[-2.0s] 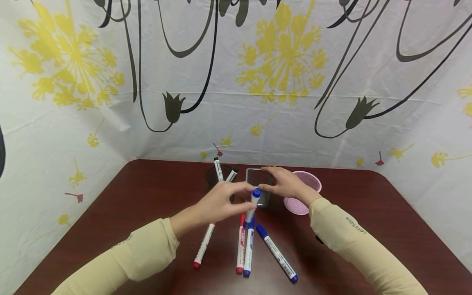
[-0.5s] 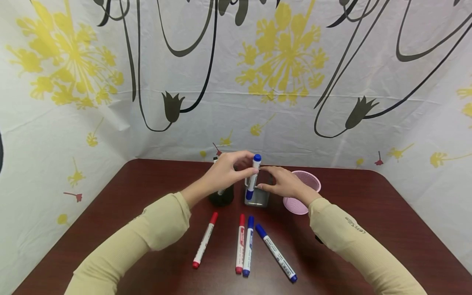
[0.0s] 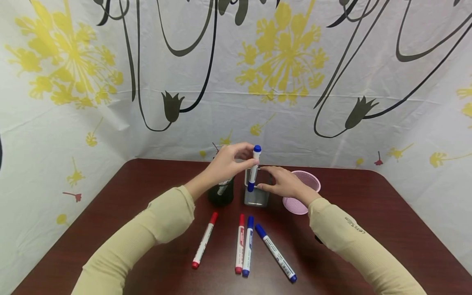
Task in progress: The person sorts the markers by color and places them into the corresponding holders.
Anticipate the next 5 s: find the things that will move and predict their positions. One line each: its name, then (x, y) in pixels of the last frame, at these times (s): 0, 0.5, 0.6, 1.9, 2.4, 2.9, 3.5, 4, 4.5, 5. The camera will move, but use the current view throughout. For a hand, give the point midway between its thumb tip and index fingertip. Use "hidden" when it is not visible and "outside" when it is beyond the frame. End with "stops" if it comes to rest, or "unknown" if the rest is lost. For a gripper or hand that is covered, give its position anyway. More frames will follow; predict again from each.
blue-capped white marker: (254, 169) (254, 162) (255, 161) (256, 161) (256, 166) (256, 172) (254, 177) (253, 183) stops
left hand: (263, 158) (263, 150) (263, 149) (266, 150) (265, 154) (265, 160) (263, 167) (263, 171) (261, 164) (262, 191)

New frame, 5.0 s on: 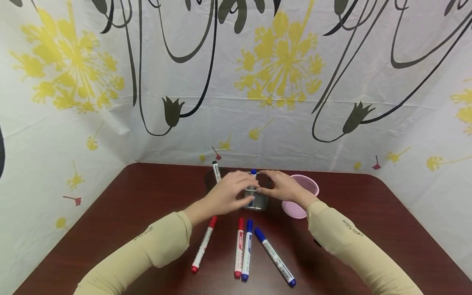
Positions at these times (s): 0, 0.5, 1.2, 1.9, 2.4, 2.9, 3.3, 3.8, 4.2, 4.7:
blue-capped white marker: (247, 250) (247, 250) (252, 251) (252, 251) (254, 252) (257, 249) (255, 241) (250, 224) (244, 208) (242, 185)
left hand: (261, 194) (259, 241) (257, 260) (260, 266) (262, 264) (266, 256) (264, 247) (258, 224) (252, 204) (249, 178)

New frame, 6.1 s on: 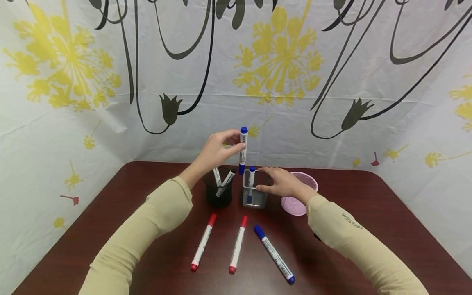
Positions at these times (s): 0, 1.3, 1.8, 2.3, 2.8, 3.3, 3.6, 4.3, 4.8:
blue-capped white marker: (243, 151) (252, 157) (251, 162) (249, 170) (249, 179) (248, 183) stops
left hand: (250, 141) (260, 147) (259, 155) (257, 160) (256, 171) (256, 172) (255, 170) (276, 204) (289, 255)

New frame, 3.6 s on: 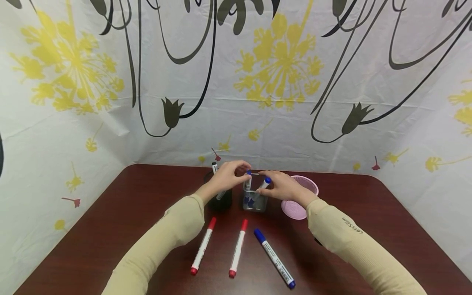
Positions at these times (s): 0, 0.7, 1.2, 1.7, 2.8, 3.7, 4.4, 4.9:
blue-capped white marker: (274, 258) (274, 258) (274, 258) (275, 258) (274, 260) (274, 258) (270, 233) (266, 210)
left hand: (256, 173) (276, 207) (289, 258) (285, 273) (285, 273) (286, 264) (280, 232) (275, 206)

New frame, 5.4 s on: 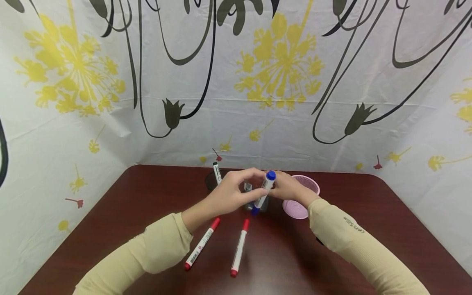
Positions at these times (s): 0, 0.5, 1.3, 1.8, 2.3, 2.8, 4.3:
blue-capped white marker: (263, 193) (260, 177) (261, 155) (260, 150) (260, 155) (258, 162) (255, 183)
left hand: (273, 187) (269, 167) (269, 146) (268, 141) (268, 145) (266, 152) (263, 171)

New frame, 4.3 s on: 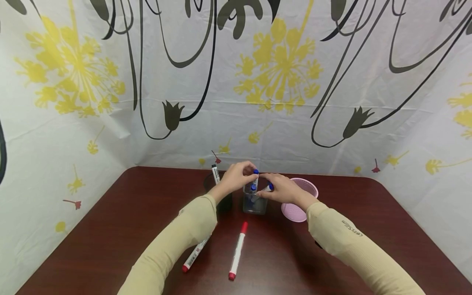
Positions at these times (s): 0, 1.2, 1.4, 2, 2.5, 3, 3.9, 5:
red-capped white marker: (200, 247) (200, 247) (200, 247) (200, 247) (200, 247) (208, 250) (217, 240) (273, 209)
left hand: (262, 173) (242, 193) (234, 204) (207, 231) (208, 247) (211, 258) (226, 247) (282, 209)
right hand: (262, 184) (274, 174) (285, 173) (305, 185) (306, 189) stops

